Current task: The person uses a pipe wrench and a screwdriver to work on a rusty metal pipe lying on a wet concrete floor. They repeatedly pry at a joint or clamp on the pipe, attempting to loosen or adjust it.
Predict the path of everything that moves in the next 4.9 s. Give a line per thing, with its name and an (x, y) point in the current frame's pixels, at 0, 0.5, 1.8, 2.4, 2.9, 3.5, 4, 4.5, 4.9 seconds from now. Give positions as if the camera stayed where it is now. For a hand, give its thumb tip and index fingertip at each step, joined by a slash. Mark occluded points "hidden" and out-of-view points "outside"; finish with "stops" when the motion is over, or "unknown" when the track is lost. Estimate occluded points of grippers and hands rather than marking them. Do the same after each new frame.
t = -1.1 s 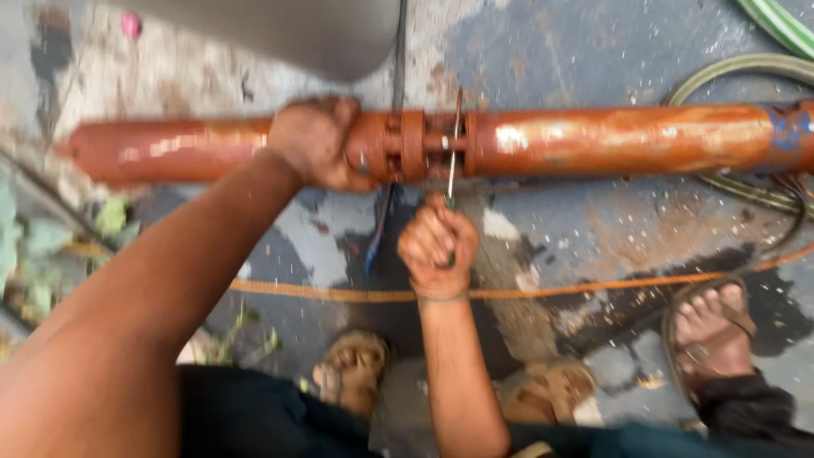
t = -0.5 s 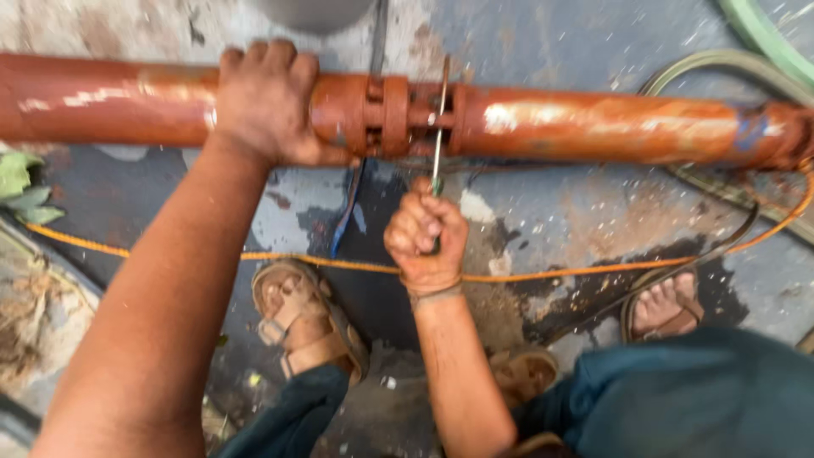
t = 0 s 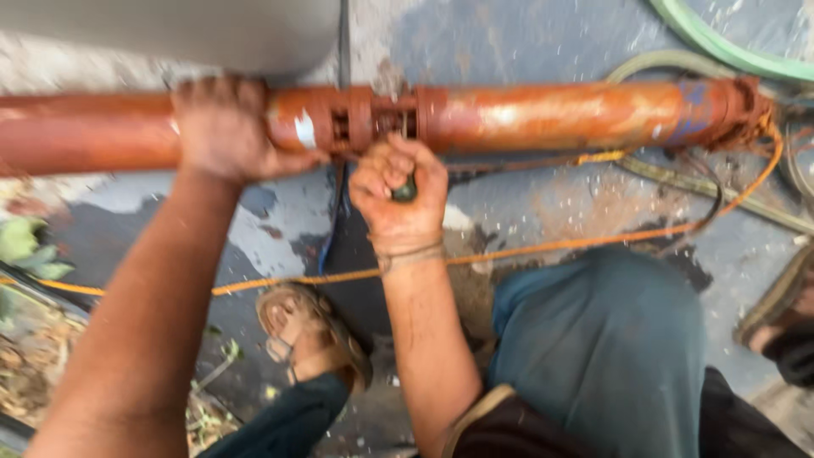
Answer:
rusty orange metal pipe (pump body): (361, 121) (325, 115) (357, 108) (358, 104) (360, 109) stops
green-handled screwdriver: (402, 165) (370, 165) (407, 208) (393, 223) (396, 174) (409, 182) (418, 170) (424, 155) (419, 170)
left hand: (317, 160)/(247, 94) (279, 163)/(214, 103) (318, 152)/(298, 126) (459, 136)/(452, 132) (386, 126)/(362, 80) (358, 159)/(342, 103) (416, 189)/(412, 193) (424, 149)/(427, 161) (425, 145)/(423, 163)
right hand: (401, 139)/(413, 162) (359, 131)/(372, 155) (385, 245)/(383, 238) (393, 238)/(387, 246) (386, 195)/(380, 205) (390, 201)/(399, 201) (396, 241)/(410, 215) (417, 221)/(423, 192) (404, 222)/(423, 179)

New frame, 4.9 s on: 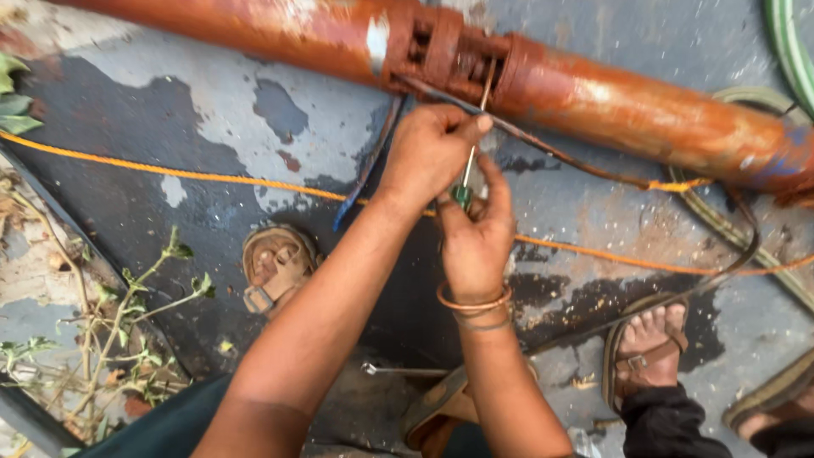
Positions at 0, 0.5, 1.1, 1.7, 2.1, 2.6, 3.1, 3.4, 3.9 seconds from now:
green-handled screwdriver: (476, 142) (490, 86) (496, 59) (500, 72) (492, 136) (455, 146) (453, 161) (473, 130) (466, 138)
left hand: (491, 117)/(479, 139) (472, 93)/(461, 111) (400, 65)/(382, 15) (293, 79)/outside (408, 104)/(402, 15) (466, 158)/(450, 168) (474, 145)/(462, 157) (484, 125)/(482, 136) (473, 136)/(480, 137)
right hand: (444, 194)/(476, 155) (491, 138)/(498, 126) (527, 96)/(518, 99) (515, 119)/(524, 74) (477, 206)/(496, 178) (414, 228)/(436, 205) (428, 217)/(449, 194) (449, 192)/(479, 167) (442, 194)/(461, 191)

